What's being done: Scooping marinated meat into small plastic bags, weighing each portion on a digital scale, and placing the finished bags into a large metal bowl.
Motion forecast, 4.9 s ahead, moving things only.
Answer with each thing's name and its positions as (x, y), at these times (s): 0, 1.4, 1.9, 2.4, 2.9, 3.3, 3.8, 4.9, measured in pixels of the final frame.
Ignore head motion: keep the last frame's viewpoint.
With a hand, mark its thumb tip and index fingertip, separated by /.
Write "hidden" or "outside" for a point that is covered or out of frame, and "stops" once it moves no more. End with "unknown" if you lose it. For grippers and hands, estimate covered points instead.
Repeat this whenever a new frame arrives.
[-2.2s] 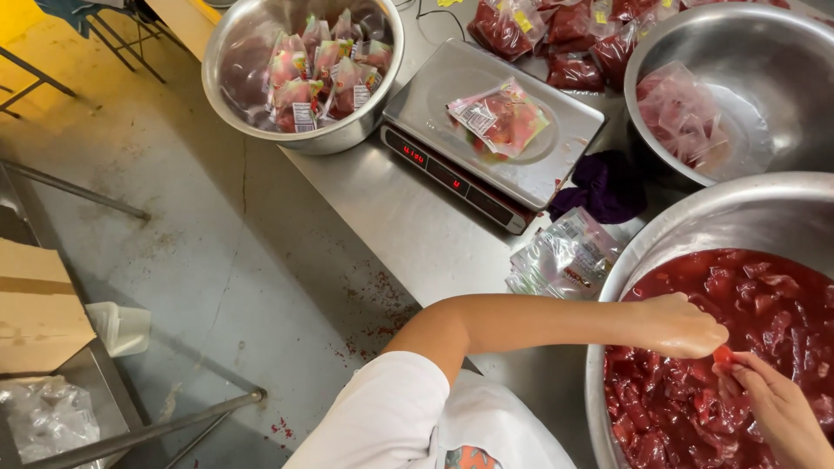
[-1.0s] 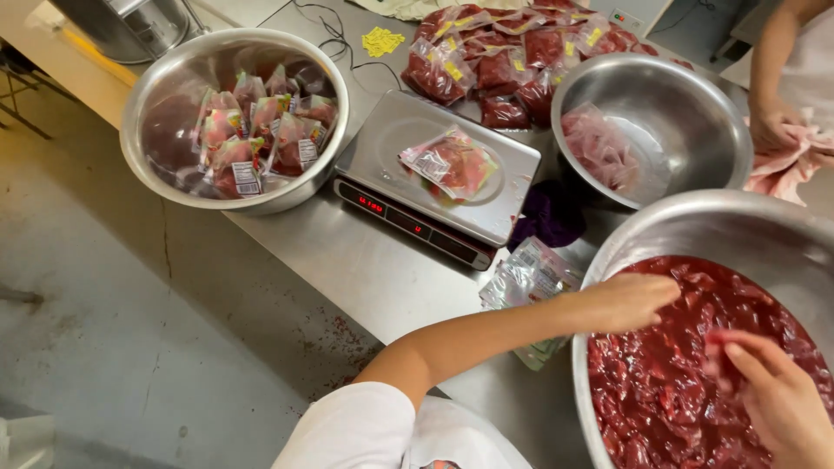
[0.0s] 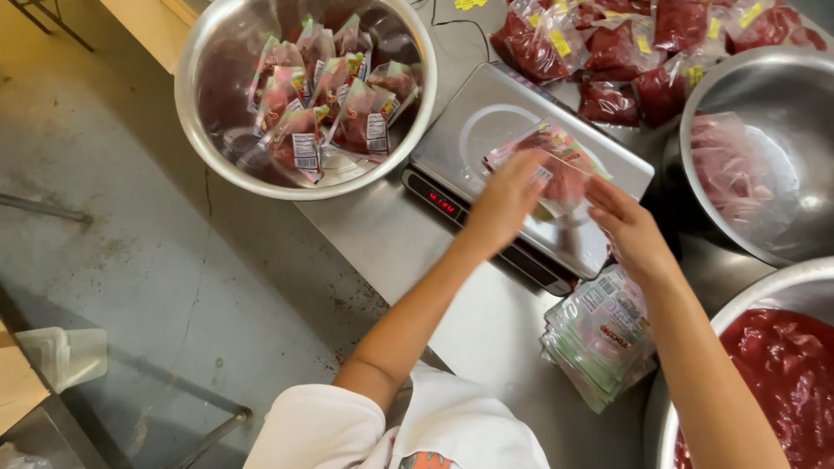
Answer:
printed plastic meat pouch: (554, 167) (795, 365) (756, 347) (762, 347) (756, 340) (763, 344) (765, 345) (749, 353)
small metal scoop cup: hidden (824, 462) (728, 357) (725, 359) (723, 361) (758, 381) (763, 392) outside
left hand: (541, 180)/(548, 157) outside outside outside outside/(823, 327) outside/(828, 330) outside/(827, 332) (815, 345)/(803, 350)
right hand: (591, 214)/(594, 177) outside (755, 382)/(770, 378) (747, 380)/(757, 378) (749, 386)/(758, 381) (795, 415)/(803, 408) (806, 422)/(814, 419) outside

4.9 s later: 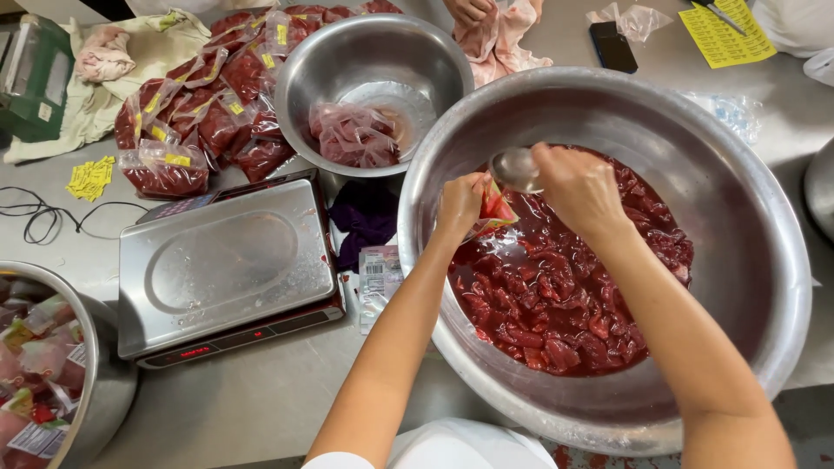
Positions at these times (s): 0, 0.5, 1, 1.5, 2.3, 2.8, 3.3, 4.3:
printed plastic meat pouch: (493, 208) (495, 205) (496, 207) (459, 191) (240, 250) (250, 245) (245, 248) (310, 212)
small metal scoop cup: (516, 169) (538, 204) (550, 178) (559, 238) stops
left hand: (487, 178)/(492, 184) (488, 176)/(492, 179) (488, 179)/(491, 189) (435, 152)/(445, 151) (207, 232)/(207, 222) (213, 229)/(213, 221) (204, 235)/(212, 226) (298, 177)/(303, 196)
right hand: (551, 168)/(543, 160) (555, 202)/(556, 196) (576, 183)/(579, 170) (485, 198)/(475, 195) (249, 247)/(238, 191) (253, 249)/(251, 197) (245, 252)/(239, 199) (593, 214)/(604, 200)

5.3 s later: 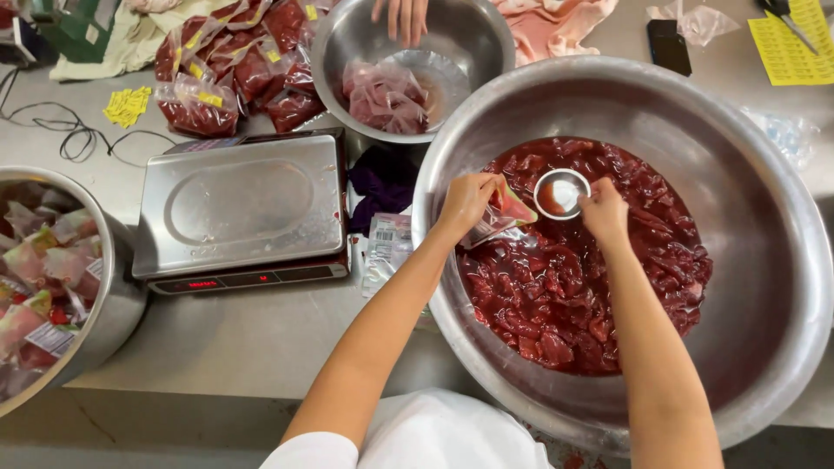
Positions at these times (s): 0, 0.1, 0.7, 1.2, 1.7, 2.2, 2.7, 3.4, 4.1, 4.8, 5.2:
printed plastic meat pouch: (502, 212) (503, 211) (506, 211) (513, 216) (352, 152) (266, 197) (277, 190) (271, 195) (33, 254) (72, 299) (72, 299)
small metal scoop cup: (562, 194) (564, 180) (537, 168) (573, 242) (561, 250) (550, 257) stops
left hand: (499, 183)/(508, 183) (499, 178)/(505, 184) (497, 184)/(502, 188) (514, 184)/(520, 188) (320, 114)/(332, 108) (238, 172)/(250, 175) (243, 172)/(247, 168) (246, 173)/(254, 178) (38, 314)/(14, 328) outside (218, 256)/(219, 237)
right hand: (582, 199)/(588, 193) (585, 186)/(592, 180) (566, 168)/(571, 163) (571, 231)/(574, 197) (373, 162)/(358, 146) (263, 194)/(249, 175) (275, 196)/(279, 140) (257, 195)/(254, 163) (31, 235)/(8, 242) (108, 265)/(79, 267) (341, 248)/(328, 237)

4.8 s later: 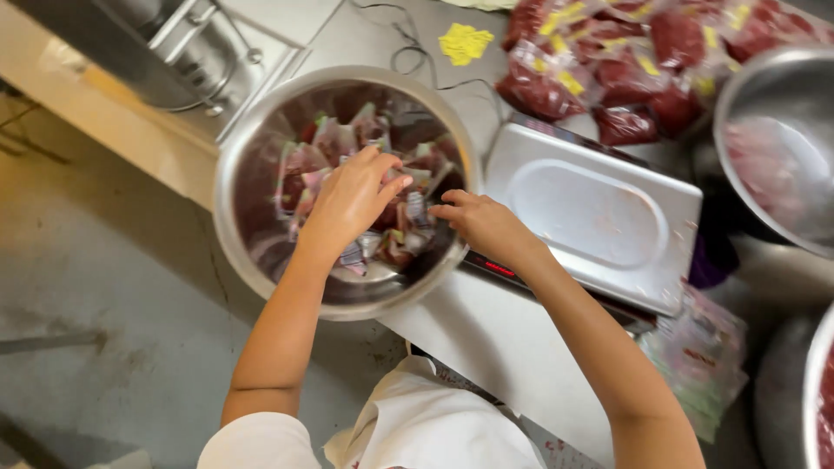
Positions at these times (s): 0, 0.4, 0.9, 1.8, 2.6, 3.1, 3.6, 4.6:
printed plastic meat pouch: hidden (736, 388) (684, 348) (749, 378) (760, 378) (776, 366) (766, 353) (743, 362)
left hand: (402, 185)/(397, 171) (624, 297)/(632, 279) (676, 362)/(671, 357) (707, 364)/(704, 356) (721, 376)/(720, 370) (732, 355)/(733, 354) (733, 352)/(730, 349) (725, 348)/(719, 331)
right hand: (455, 225)/(433, 214) (774, 366)/(771, 349) outside (749, 412)/(751, 400) (723, 380)/(728, 375) (754, 373)/(759, 364) (747, 364)/(753, 356) (745, 369)/(743, 369)

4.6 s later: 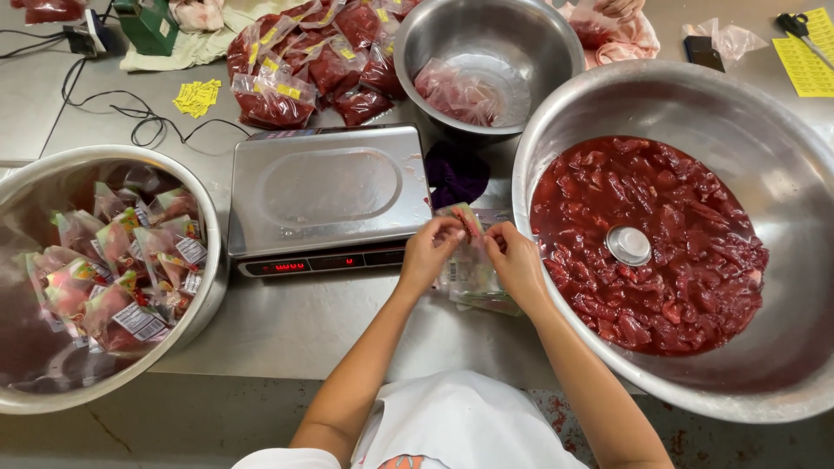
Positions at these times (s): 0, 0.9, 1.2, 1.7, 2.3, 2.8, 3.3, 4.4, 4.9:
printed plastic meat pouch: (465, 237) (475, 240) (473, 235) (473, 233) (469, 234) (466, 234) (464, 202) (552, 167) (605, 174)
left hand: (465, 234)/(461, 224) (484, 222)/(485, 218) (481, 218)/(469, 191) (477, 242)/(477, 238) (470, 238)/(475, 238) (472, 228)/(467, 225) (465, 192)/(478, 186) (565, 215)/(590, 208) (625, 206)/(646, 198)
right hand: (487, 242)/(489, 243) (489, 249)/(494, 248) (491, 248)/(498, 249) (475, 253)/(483, 255) (472, 252)/(481, 258) (479, 233)/(488, 235) (491, 218)/(504, 215) (543, 176)/(524, 167) (613, 191)/(604, 174)

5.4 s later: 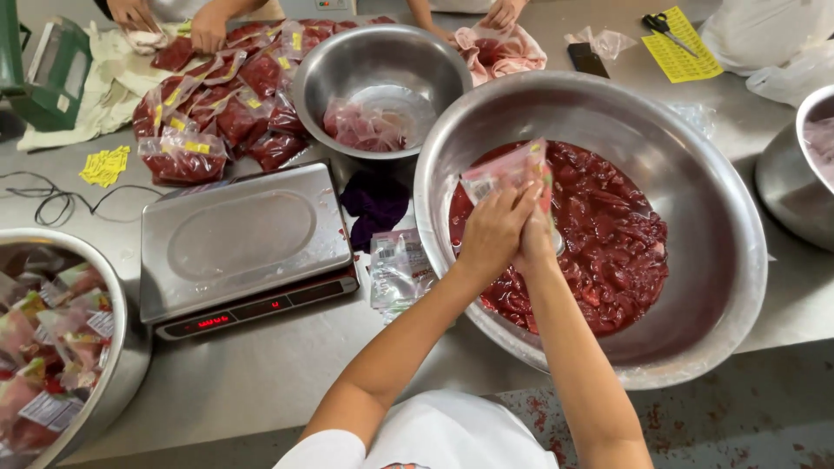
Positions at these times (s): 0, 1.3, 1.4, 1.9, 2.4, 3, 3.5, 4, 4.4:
printed plastic meat pouch: (508, 179) (499, 197) (504, 194) (486, 184) (491, 185) (501, 199) (520, 217) (508, 223) (520, 202)
small metal scoop cup: (558, 241) (558, 241) (558, 241) (565, 200) (555, 199) stops
handful of marinated meat: hidden hidden hidden hidden hidden (554, 241) (584, 204) (532, 203) (519, 196)
left hand: (523, 210)/(538, 193) (492, 176)/(500, 157) (496, 175)/(512, 152) (481, 169)/(492, 154) (484, 171)/(490, 155) (497, 177)/(504, 167) (513, 190)/(512, 194) (520, 195)/(521, 204) (513, 171)/(515, 171)
right hand: (530, 182)/(538, 164) (564, 204)/(560, 174) (576, 211)/(567, 196) (547, 238)/(557, 225) (496, 224)/(501, 198) (571, 255)/(557, 244) (583, 222)/(573, 205) (527, 209)/(533, 186) (625, 163)/(619, 157)

